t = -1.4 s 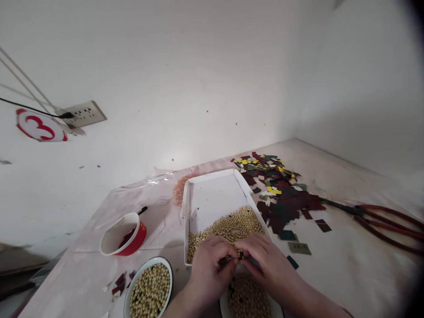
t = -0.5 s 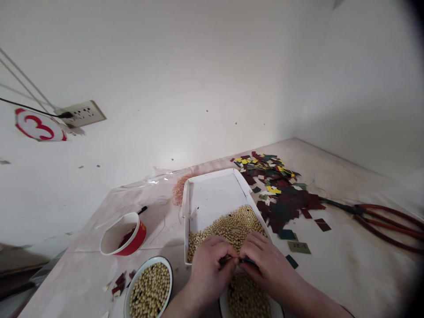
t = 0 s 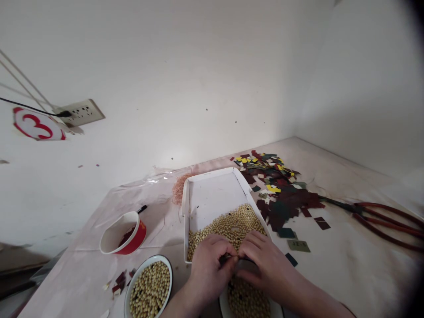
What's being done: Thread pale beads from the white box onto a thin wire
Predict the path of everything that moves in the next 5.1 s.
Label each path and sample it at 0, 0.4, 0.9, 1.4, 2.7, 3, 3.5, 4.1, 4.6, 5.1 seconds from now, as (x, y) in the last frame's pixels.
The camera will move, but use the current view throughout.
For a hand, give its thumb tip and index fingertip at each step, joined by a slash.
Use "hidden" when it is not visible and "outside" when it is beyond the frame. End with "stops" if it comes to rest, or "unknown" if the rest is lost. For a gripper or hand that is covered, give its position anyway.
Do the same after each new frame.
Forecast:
right hand: (241, 270)/(242, 263) (242, 257)/(242, 251) (244, 254)/(245, 259) (250, 248)/(243, 253) (242, 257)/(248, 267) (244, 253)/(246, 257) (247, 249)/(248, 254) stops

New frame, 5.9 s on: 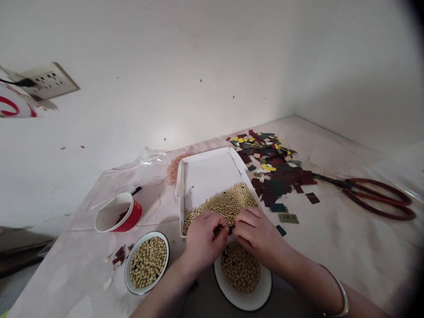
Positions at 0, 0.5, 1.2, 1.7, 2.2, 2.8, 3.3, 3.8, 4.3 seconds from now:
right hand: (235, 230)/(238, 239) (234, 230)/(239, 239) (235, 231)/(238, 234) (236, 226)/(242, 229) (236, 227)/(241, 230) (251, 228)/(244, 230) (249, 227)/(247, 232) (242, 229)/(241, 234) (235, 230)/(237, 238)

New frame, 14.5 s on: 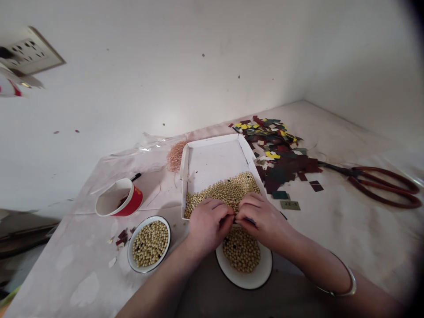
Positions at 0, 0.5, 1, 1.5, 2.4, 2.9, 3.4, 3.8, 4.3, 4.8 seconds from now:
left hand: (232, 216)/(233, 218) (233, 215)/(233, 217) (232, 215)/(233, 217) (232, 216)/(234, 217) (232, 216)/(234, 218) (231, 216)/(232, 218) (227, 215)/(231, 218) (222, 215)/(228, 217) (222, 212)/(224, 214) (224, 214)/(223, 213)
right hand: (239, 215)/(242, 223) (240, 214)/(244, 221) (244, 215)/(240, 209) (244, 217)/(241, 217) (244, 217)/(243, 216) (243, 218)/(241, 218) (235, 222)/(239, 219) (237, 222)/(238, 216) stops

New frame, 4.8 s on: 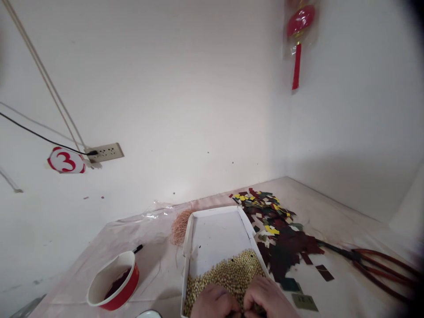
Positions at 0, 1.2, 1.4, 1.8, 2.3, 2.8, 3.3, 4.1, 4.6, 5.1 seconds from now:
right hand: (252, 313)/(248, 314) (245, 314)/outside (241, 316)/outside (247, 312)/outside (251, 317)/outside outside outside/(250, 315) outside/(246, 315) outside/(252, 312) outside/(252, 315)

